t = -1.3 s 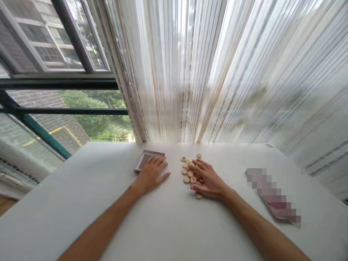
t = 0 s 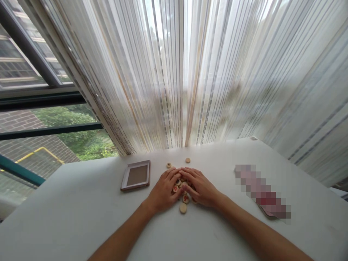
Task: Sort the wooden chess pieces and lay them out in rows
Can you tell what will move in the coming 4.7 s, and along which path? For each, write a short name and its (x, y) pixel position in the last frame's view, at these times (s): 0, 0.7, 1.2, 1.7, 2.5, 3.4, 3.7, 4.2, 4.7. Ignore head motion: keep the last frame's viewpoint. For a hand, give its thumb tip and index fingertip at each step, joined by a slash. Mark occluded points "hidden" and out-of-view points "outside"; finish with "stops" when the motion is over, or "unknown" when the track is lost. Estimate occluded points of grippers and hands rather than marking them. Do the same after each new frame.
left hand: (183, 188)/(185, 174) (180, 188)/(184, 182) (181, 188)/(184, 181) (181, 188)/(183, 180) (180, 188)/(180, 180) (179, 186)/(181, 182) (179, 186)/(180, 183) (174, 176)/(174, 174) (170, 172)/(171, 170)
right hand: (183, 187)/(178, 172) (188, 178)/(184, 177) (189, 173)/(188, 175) (194, 177)/(189, 176) (197, 169)/(195, 171) (187, 186)/(184, 183) (197, 168)/(197, 167) (195, 173)/(191, 172) (186, 196)/(177, 185)

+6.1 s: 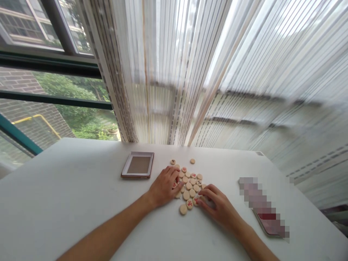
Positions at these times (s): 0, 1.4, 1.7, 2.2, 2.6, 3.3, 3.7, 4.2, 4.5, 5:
pile of round wooden chess pieces: (188, 186) (186, 188) (186, 187) (186, 186) (179, 186) (182, 188) (188, 188) stops
left hand: (184, 184)/(181, 182) (168, 200)/(173, 185) (166, 196)/(171, 189) (162, 191)/(165, 190) (170, 204)/(169, 187) (168, 198)/(169, 182) (184, 190)/(183, 169) (185, 198)/(187, 174) (185, 222)/(189, 183) (185, 201)/(184, 175)
right hand: (201, 201)/(199, 197) (202, 212)/(197, 207) (201, 214)/(195, 208) (202, 214)/(196, 207) (189, 193)/(184, 190) (204, 168)/(203, 165) (200, 180)/(197, 167) (188, 207)/(190, 171) (188, 175)/(188, 161) (191, 204)/(190, 174)

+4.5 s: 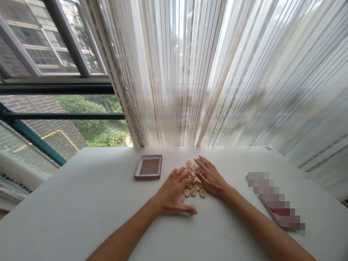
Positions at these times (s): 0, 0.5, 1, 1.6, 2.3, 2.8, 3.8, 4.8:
pile of round wooden chess pieces: (194, 181) (194, 182) (194, 184) (195, 185) (193, 176) (194, 176) (190, 175) (193, 176)
left hand: (196, 215)/(197, 179) (194, 196)/(192, 173) (198, 172)/(195, 163) (195, 203)/(196, 172) (193, 187)/(194, 166) (193, 186)/(194, 167) (190, 183)/(188, 167) (197, 187)/(195, 167)
right hand: (195, 172)/(195, 159) (200, 199)/(197, 171) (200, 209)/(199, 169) (199, 208)/(194, 168) (195, 192)/(192, 163) (195, 190)/(193, 164) (195, 189)/(192, 167) (197, 182)/(193, 166)

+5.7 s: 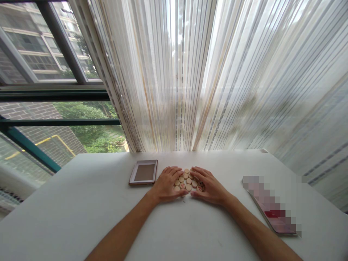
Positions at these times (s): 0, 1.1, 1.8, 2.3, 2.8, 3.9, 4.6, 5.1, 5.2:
pile of round wooden chess pieces: (187, 181) (187, 176) (190, 175) (187, 171) (189, 171) (186, 171) stops
left hand: (188, 194)/(185, 172) (188, 189)/(187, 167) (188, 189)/(185, 165) (189, 182)/(185, 163) (182, 178)/(184, 170) (178, 195)/(180, 194) (181, 199)/(183, 197) (178, 197)/(179, 192) (179, 198)/(180, 192)
right hand: (193, 194)/(189, 172) (193, 190)/(191, 166) (200, 192)/(198, 168) (191, 184)/(189, 162) (196, 183)/(197, 165) (205, 187)/(201, 181) (183, 196)/(183, 195) stops

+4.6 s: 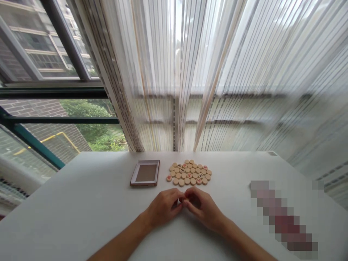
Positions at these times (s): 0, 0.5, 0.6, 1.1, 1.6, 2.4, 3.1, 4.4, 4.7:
left hand: (184, 203)/(186, 201) (181, 201)/(182, 196) (181, 202)/(183, 196) (183, 202)/(184, 192) (183, 198)/(183, 192) (184, 198)/(183, 195) (184, 199)/(184, 193) (185, 197)/(184, 193) (189, 190)/(185, 194)
right hand: (186, 201)/(186, 199) (187, 204)/(183, 200) (188, 203)/(184, 200) (188, 200)/(185, 196) (187, 200)/(186, 197) (186, 202)/(186, 198) (187, 201)/(186, 197) (187, 197)/(186, 194) (190, 192)/(189, 189)

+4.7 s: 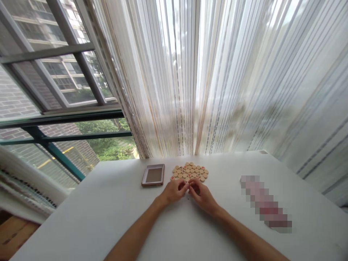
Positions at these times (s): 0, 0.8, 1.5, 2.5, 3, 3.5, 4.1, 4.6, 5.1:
round wooden chess piece: (185, 190) (183, 192) (184, 194) (183, 196) (183, 197) (178, 191) (178, 187) hidden hidden
left hand: (189, 186)/(186, 191) (184, 198)/(184, 191) (184, 199)/(186, 193) (182, 197)/(185, 194) (185, 201)/(184, 196) (178, 188)/(179, 188) (178, 187)/(179, 185) (178, 188)/(176, 187) (179, 194)/(177, 196)
right hand: (189, 188)/(188, 186) (185, 193)/(184, 192) (186, 196)/(186, 195) (185, 201)/(184, 198) (186, 202)/(185, 199) (187, 201)/(186, 196) (186, 200)/(185, 199) (195, 190)/(194, 191) (194, 190)/(194, 192)

